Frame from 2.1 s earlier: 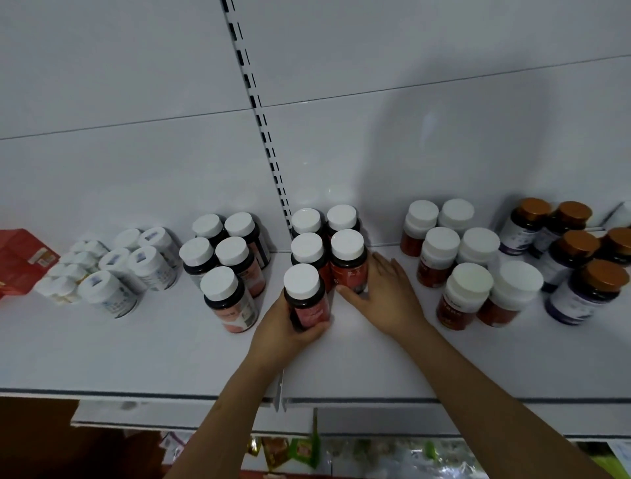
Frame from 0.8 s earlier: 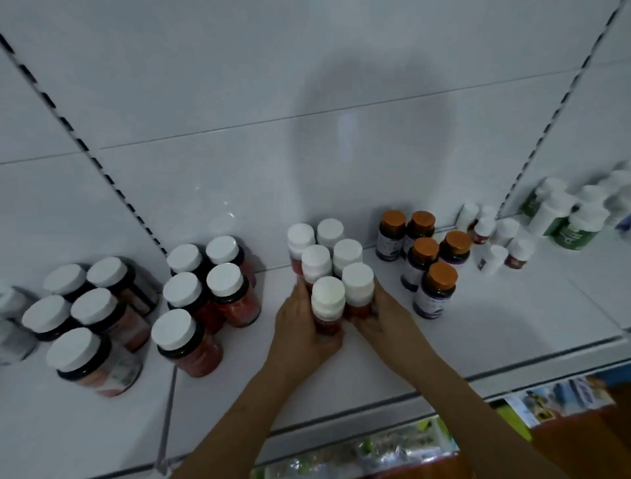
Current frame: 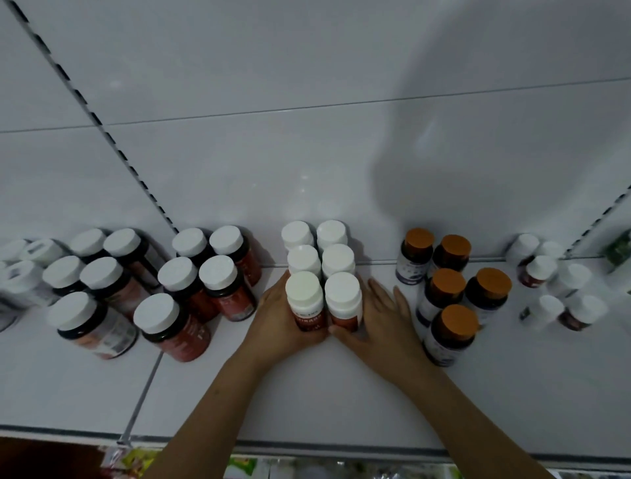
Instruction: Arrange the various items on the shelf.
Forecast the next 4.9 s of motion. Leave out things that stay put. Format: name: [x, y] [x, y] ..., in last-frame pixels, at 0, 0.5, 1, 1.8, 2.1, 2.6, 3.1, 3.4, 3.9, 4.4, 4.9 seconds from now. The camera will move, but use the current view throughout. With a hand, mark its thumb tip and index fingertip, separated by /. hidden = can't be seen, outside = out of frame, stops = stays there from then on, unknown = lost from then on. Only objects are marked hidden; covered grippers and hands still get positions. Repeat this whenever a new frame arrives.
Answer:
bunch of dark bottles with orange caps: [451, 288] [451, 288] [451, 288] [451, 288] [451, 288] [442, 287] [438, 274] stops
left hand: [328, 325]/[319, 288] [334, 329]/[322, 277] [328, 328]/[308, 281] [412, 414]/[405, 375] [464, 386]/[416, 320] [452, 350]/[421, 298] [451, 326]/[431, 287] [455, 320]/[429, 284] [443, 322]/[430, 299] [451, 354]/[431, 311] [551, 350]/[531, 300]
right hand: [330, 326]/[351, 271] [328, 325]/[353, 273] [331, 327]/[356, 275] [562, 422]/[567, 392] [528, 374]/[555, 333] [458, 317]/[467, 278] [446, 293]/[450, 271] [442, 286]/[446, 268] [448, 292]/[452, 263] [496, 350]/[501, 301] [594, 337]/[623, 292]

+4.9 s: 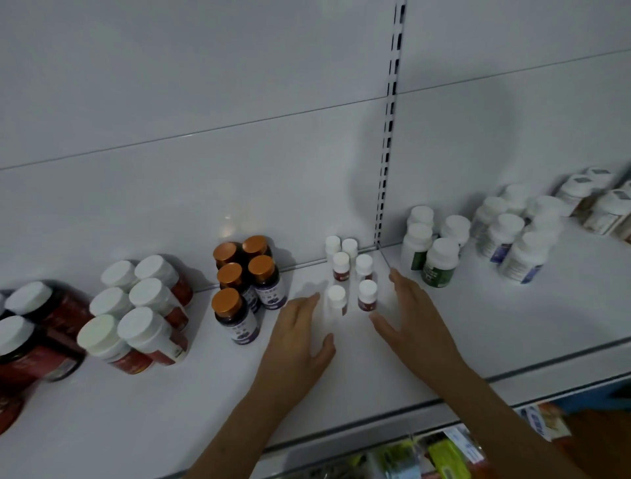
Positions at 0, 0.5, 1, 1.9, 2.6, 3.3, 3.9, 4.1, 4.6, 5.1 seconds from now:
bunch of tiny white bottles: [350, 275] [345, 263] [343, 259] stops
bunch of white bottles with green labels: [433, 246] [433, 246] [433, 246] [433, 246] [433, 246] [423, 245] [413, 240] [417, 239] [420, 238] [422, 237]
left hand: [331, 334]/[319, 294] [347, 294]/[325, 259] [347, 286]/[324, 258] [346, 285]/[320, 257] [387, 357]/[388, 331] [445, 285]/[405, 252] [427, 263]/[396, 234] [423, 271]/[393, 235] [423, 268]/[392, 233] [409, 287]/[405, 268]
right hand: [372, 313]/[391, 271] [353, 280]/[359, 252] [352, 280]/[356, 246] [347, 286]/[356, 247] [449, 315]/[455, 284] [463, 256]/[458, 227] [436, 260]/[440, 213] [440, 262]/[440, 216] [444, 261]/[434, 229] [473, 296]/[468, 268]

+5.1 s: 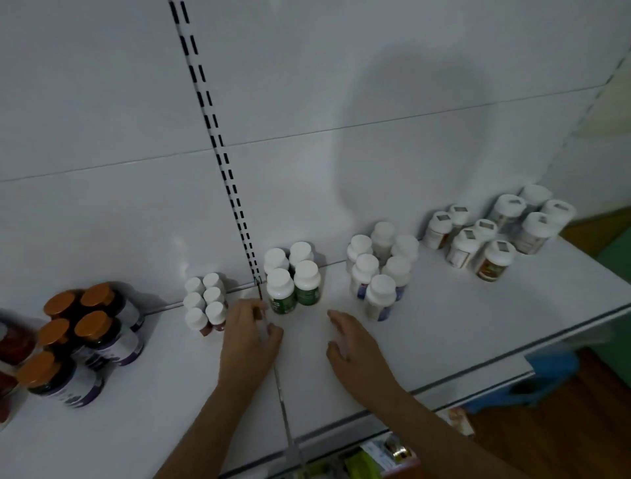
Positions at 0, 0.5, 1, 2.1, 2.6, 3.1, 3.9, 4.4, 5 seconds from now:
bunch of white bottles with orange labels and cap stickers: [468, 241] [468, 241] [468, 241] [468, 241] [468, 241] [468, 241] [463, 239] [458, 237] [452, 237]
left hand: [274, 329]/[267, 312] [385, 329]/[348, 280] [390, 299]/[363, 264] [397, 300]/[371, 260] [394, 317]/[343, 279] [458, 330]/[453, 340] [488, 276]/[442, 239] [485, 266]/[446, 230] [463, 271]/[443, 245]
right hand: [328, 339]/[330, 308] [424, 314]/[443, 281] [390, 281]/[404, 239] [390, 296]/[385, 254] [402, 303]/[408, 253] [506, 278]/[505, 274] [491, 261]/[488, 233] [468, 253]/[460, 230] [460, 250]/[456, 225]

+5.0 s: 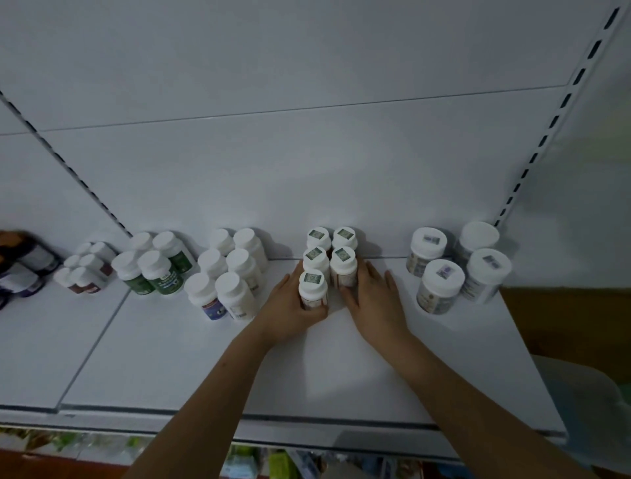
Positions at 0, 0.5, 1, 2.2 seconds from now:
left hand: [324, 307]/[322, 271] [328, 305]/[320, 264] [294, 343]/[291, 334] [454, 296]/[438, 255]
right hand: [343, 282]/[358, 252] [343, 286]/[356, 255] [411, 338]/[407, 313] [466, 291]/[486, 258]

